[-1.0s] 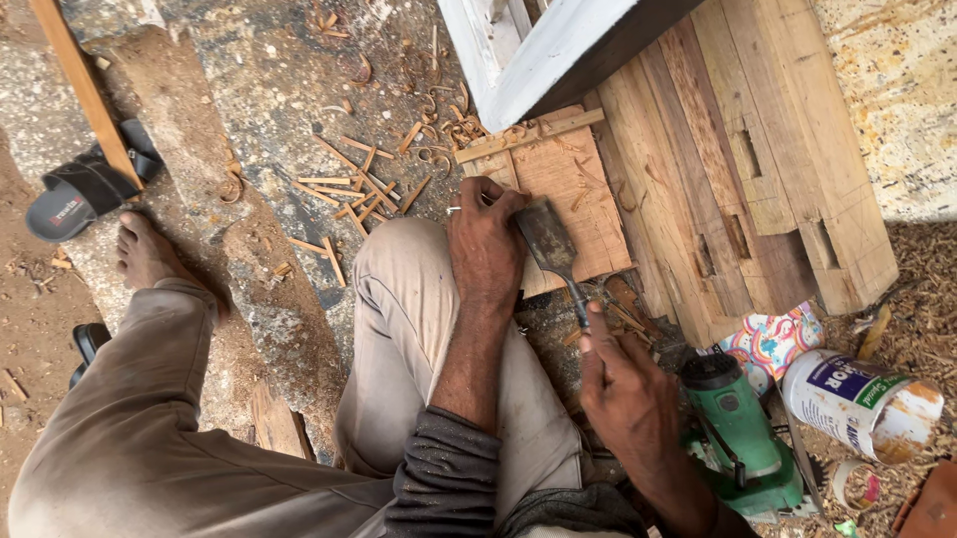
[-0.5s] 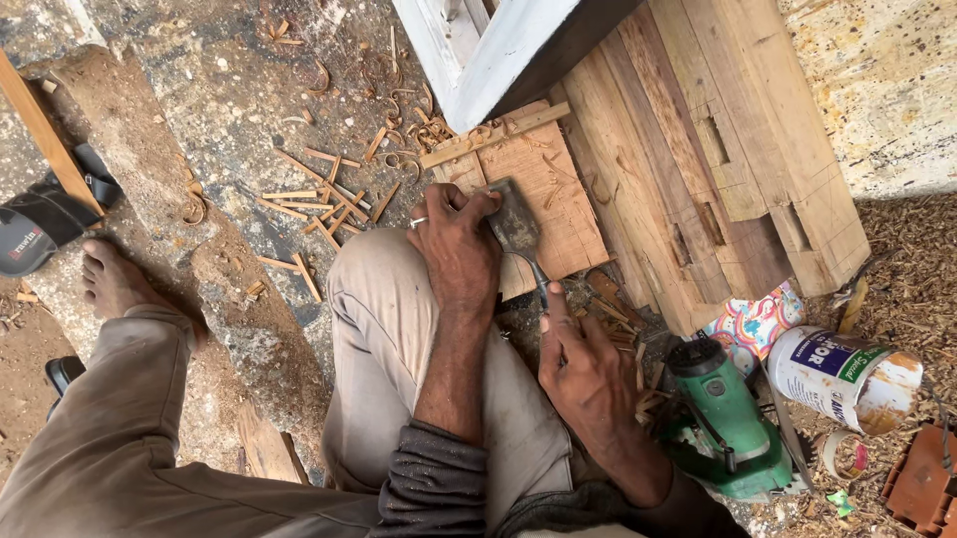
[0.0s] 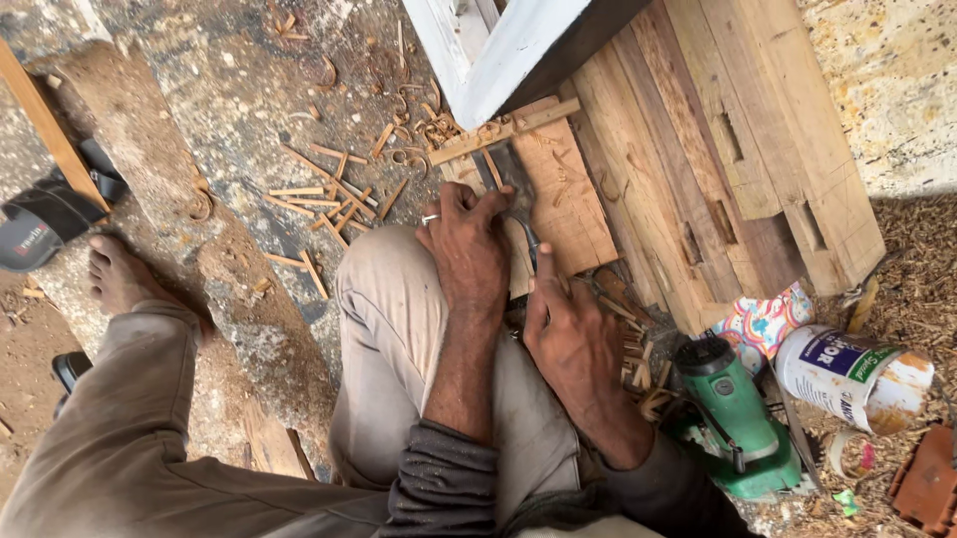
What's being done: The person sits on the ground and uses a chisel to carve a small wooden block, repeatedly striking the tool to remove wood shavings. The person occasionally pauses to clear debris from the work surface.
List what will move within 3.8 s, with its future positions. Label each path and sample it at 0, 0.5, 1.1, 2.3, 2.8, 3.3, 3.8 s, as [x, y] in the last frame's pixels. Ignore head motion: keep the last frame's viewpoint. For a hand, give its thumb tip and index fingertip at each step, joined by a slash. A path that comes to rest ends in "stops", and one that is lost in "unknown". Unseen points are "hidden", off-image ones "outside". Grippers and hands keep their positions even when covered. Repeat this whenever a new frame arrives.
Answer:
wide-bladed chisel: [531, 242] [589, 251] [586, 272] [569, 286] [565, 287] [565, 288] [554, 285]
left hand: [488, 219]/[507, 195] [511, 206]/[500, 197] [514, 205]/[497, 188] [490, 216]/[501, 182] stops
right hand: [537, 284]/[546, 241] [610, 293]/[606, 263] [609, 330]/[613, 296] [591, 341]/[600, 313] [581, 344]/[588, 312] [577, 342]/[590, 308] [561, 341]/[574, 299]

